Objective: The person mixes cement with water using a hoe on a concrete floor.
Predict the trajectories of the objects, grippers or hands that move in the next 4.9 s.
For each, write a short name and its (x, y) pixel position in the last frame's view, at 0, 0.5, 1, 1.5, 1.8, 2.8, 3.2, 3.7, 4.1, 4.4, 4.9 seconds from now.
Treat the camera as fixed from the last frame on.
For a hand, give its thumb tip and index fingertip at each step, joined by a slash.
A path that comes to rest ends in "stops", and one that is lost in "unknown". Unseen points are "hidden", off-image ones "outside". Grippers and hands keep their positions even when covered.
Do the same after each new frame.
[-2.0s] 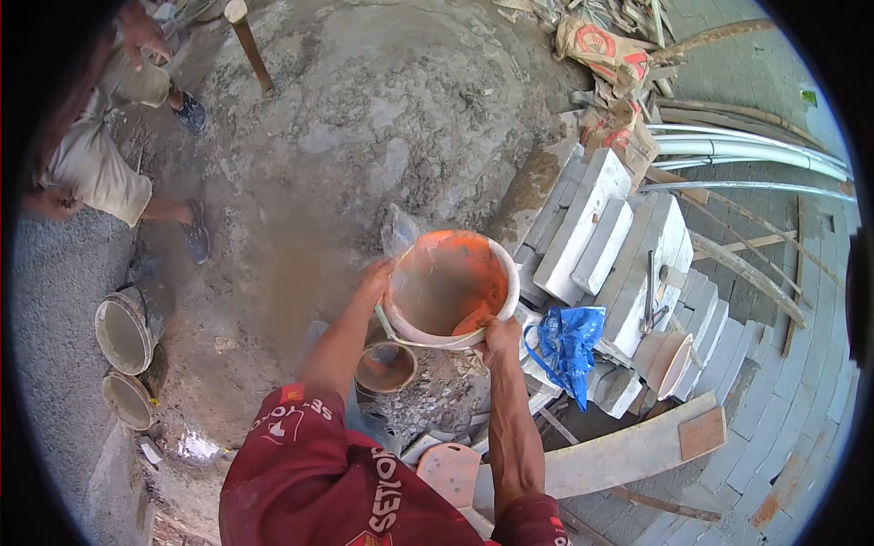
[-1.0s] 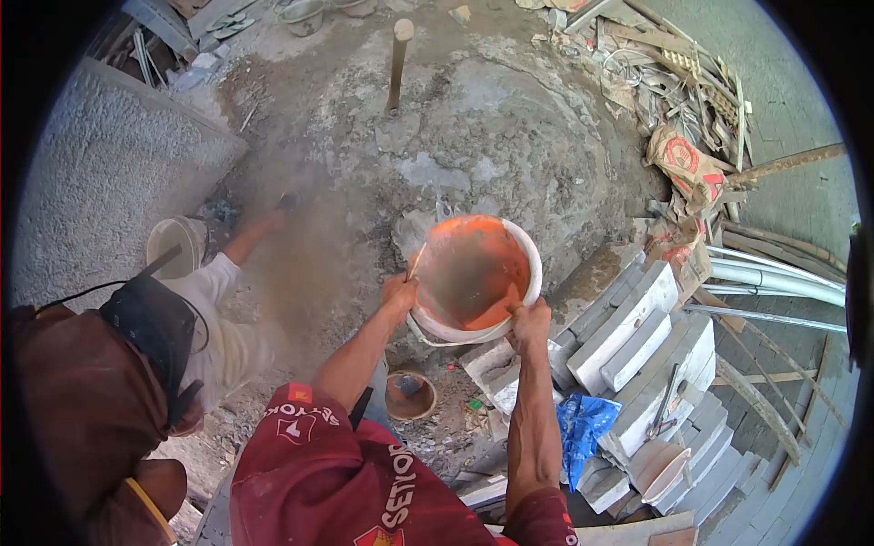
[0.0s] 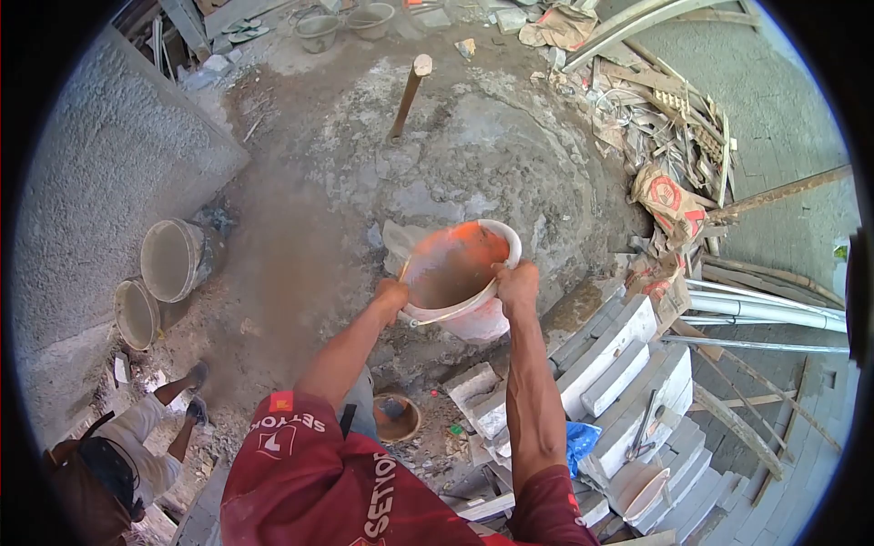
white bucket with orange interior: (460, 280) (505, 289) (491, 397) (595, 346) (514, 385) (631, 470) (392, 481) (378, 496) (375, 481) stops
left hand: (406, 290)/(405, 294) (453, 273)/(446, 254) (447, 372)/(445, 372) (570, 316)/(570, 290) (489, 346)/(495, 339) (576, 451)/(583, 441) (399, 465)/(397, 446) (226, 349)/(217, 344) (243, 330)/(238, 317) (245, 266)/(243, 272) (376, 62)/(374, 80)
right hand: (496, 269)/(505, 271) (541, 330)/(542, 331) (537, 387)/(535, 388) (617, 399)/(616, 392) (555, 422)/(553, 421) (640, 543)/(644, 535) (398, 519)/(397, 516) (377, 532)/(374, 533) (391, 486)/(385, 485) (386, 470)/(385, 471) (379, 432)/(373, 434)

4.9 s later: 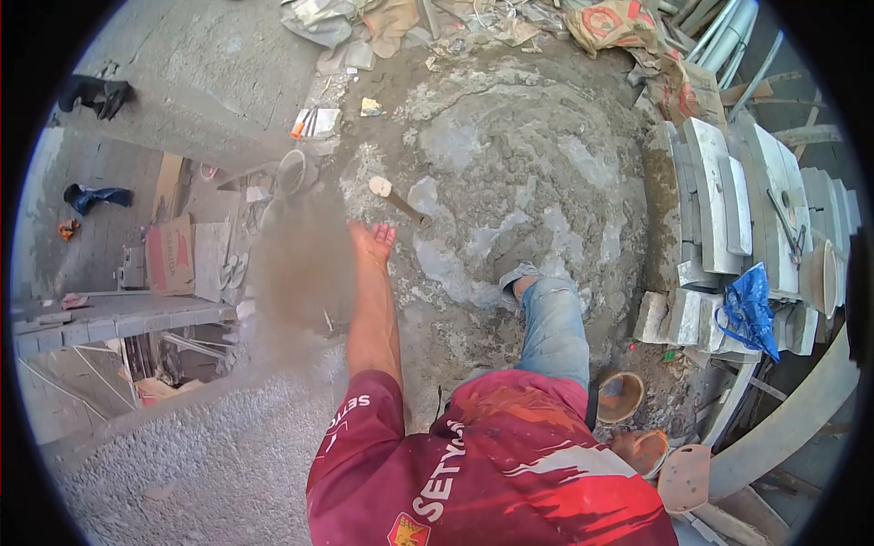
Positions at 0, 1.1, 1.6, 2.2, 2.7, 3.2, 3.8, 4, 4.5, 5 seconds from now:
wooden-handled hoe: (402, 205) (553, 103) (559, 133) (539, 118) (517, 111) (570, 129) (530, 132) (558, 133) (562, 138) (586, 121)
left hand: (349, 219)/(364, 224) (514, 111)/(519, 112) (503, 110)/(506, 112) (467, 99)/(466, 101) (472, 104)/(469, 105) (490, 113)/(490, 111) (454, 122)/(451, 121) (467, 123)/(463, 121) (500, 129)/(501, 128) (511, 121)/(509, 117)
right hand: (615, 425)/(612, 429) (568, 136)/(558, 157) (585, 135)/(583, 137) (549, 118)/(548, 124) (530, 118)/(535, 129) (582, 122)/(583, 129) (534, 134)/(533, 143) (560, 123)/(560, 131) (577, 140)/(574, 145) (594, 111)/(594, 119)

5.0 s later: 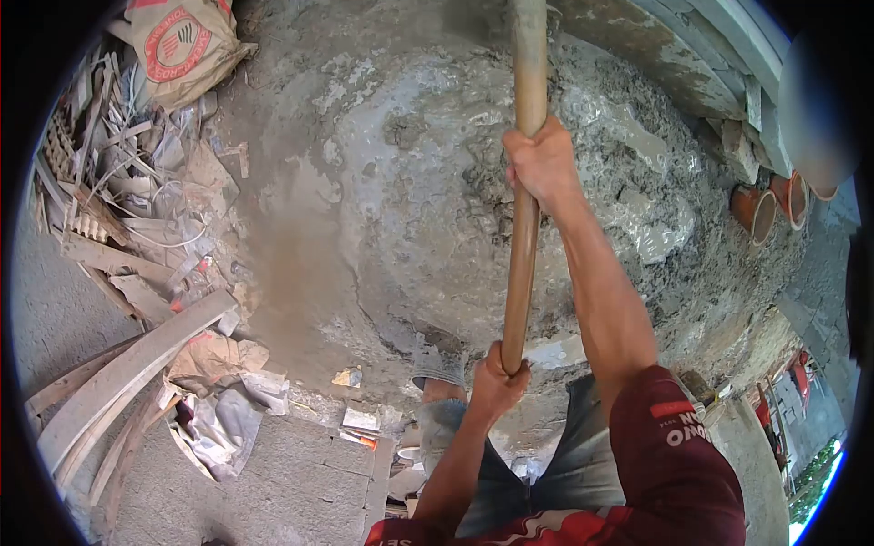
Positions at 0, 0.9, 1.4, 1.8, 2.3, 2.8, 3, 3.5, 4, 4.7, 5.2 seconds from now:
wooden-handled hoe: (527, 171) (628, 188) (540, 301) (459, 158) (519, 303) (613, 230) (536, 287) (642, 209) (558, 311) (608, 267) (629, 286)
left hand: (526, 365)/(512, 358) (566, 366)/(554, 352) (537, 468)/(523, 462) (486, 332)/(471, 325) (549, 454)/(538, 445) (563, 368)/(549, 354) (523, 438)/(510, 431) (571, 354)/(559, 339) (528, 475)/(507, 464) (541, 394)/(527, 381) (535, 446)/(524, 435)
right hand: (508, 139)/(520, 141) (621, 150)/(624, 157) (527, 282)/(535, 279) (438, 97)/(447, 106) (502, 264)/(510, 264) (614, 175)/(614, 182) (532, 241)/(535, 244) (644, 167)/(645, 171) (558, 284)/(560, 286) (610, 223)/(609, 227) (628, 268)/(630, 268)

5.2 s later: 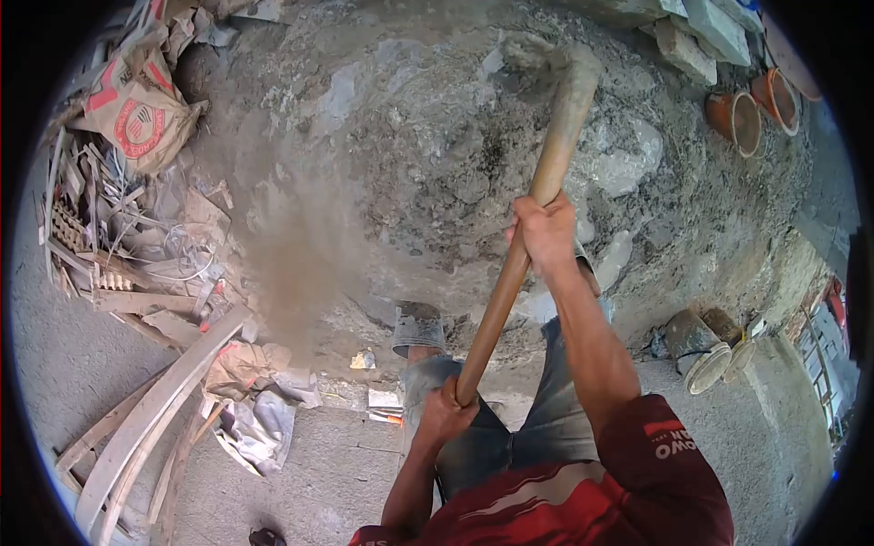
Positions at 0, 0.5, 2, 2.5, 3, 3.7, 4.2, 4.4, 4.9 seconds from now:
wooden-handled hoe: (533, 218) (466, 305) (617, 171) (452, 282) (624, 230) (479, 314) (638, 256) (582, 259) (511, 270)
left hand: (475, 397)/(462, 386) (452, 446)/(434, 436) (531, 282)/(522, 266) (402, 415)/(389, 404) (528, 299)/(525, 282) (409, 442)/(396, 430) (562, 304)/(558, 286) (505, 308)/(502, 288) (431, 417)/(417, 412)
right hand: (514, 200)/(523, 199) (458, 273)/(460, 276) (623, 131)/(625, 136) (453, 249)/(455, 253) (646, 198)/(646, 203) (480, 287)/(481, 290) (655, 225)/(655, 227) (605, 229)/(604, 231) (509, 262)/(512, 263)

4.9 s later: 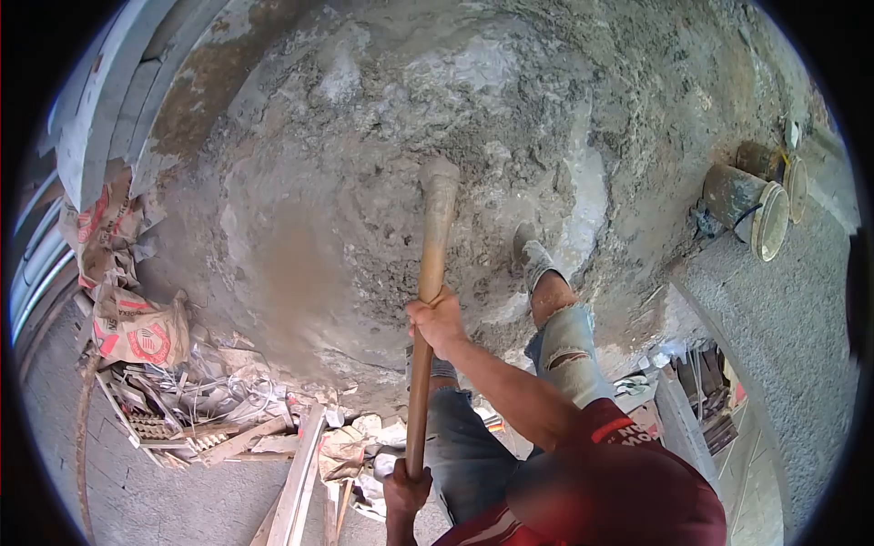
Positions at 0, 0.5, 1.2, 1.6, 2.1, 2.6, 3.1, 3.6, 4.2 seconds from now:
wooden-handled hoe: (429, 300) (517, 198) (431, 349) (572, 204) (431, 298) (564, 197) (417, 305) (518, 306) (449, 305)
left hand: (426, 466)/(410, 466) (469, 322)/(449, 309) (415, 490)/(399, 491) (498, 320)/(483, 306) (399, 452)/(381, 446) (482, 335)/(470, 325) (399, 426)/(385, 421) (435, 431)/(425, 421) (378, 410)/(369, 399)
right hand: (414, 301)/(421, 297) (528, 136)/(531, 139) (417, 353)/(423, 347) (581, 157)/(583, 160) (425, 271)/(432, 272) (567, 160)/(566, 168) (422, 247)/(429, 249) (510, 290)/(515, 289) (476, 243)/(478, 245)

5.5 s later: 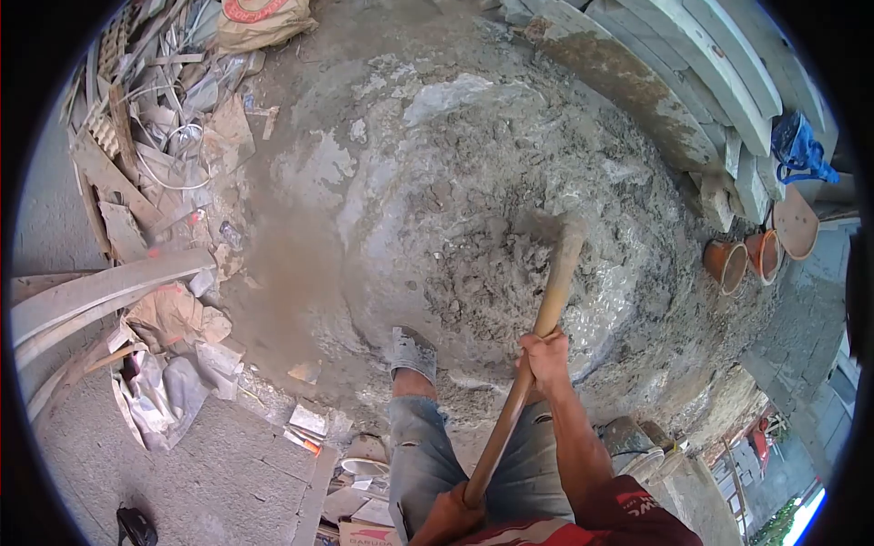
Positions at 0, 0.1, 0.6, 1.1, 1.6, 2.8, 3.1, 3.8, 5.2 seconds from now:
wooden-handled hoe: (538, 344) (552, 293) (498, 290) (619, 232) (560, 338) (570, 333) (501, 224) (586, 286) (522, 323)
left hand: (486, 494)/(470, 482) (476, 455)/(463, 443) (516, 421)/(503, 414) (549, 378)/(537, 364) (550, 465)/(540, 456) (485, 493)/(466, 482) (500, 370)/(488, 364) (511, 435)/(498, 419) (522, 464)/(513, 456)
right hand: (523, 325)/(532, 324) (536, 273)/(546, 271) (484, 249)/(490, 252) (619, 196)/(620, 199) (553, 301)/(555, 302) (571, 326)/(575, 323) (493, 167)/(495, 174) (581, 255)/(585, 257) (508, 286)/(511, 291)

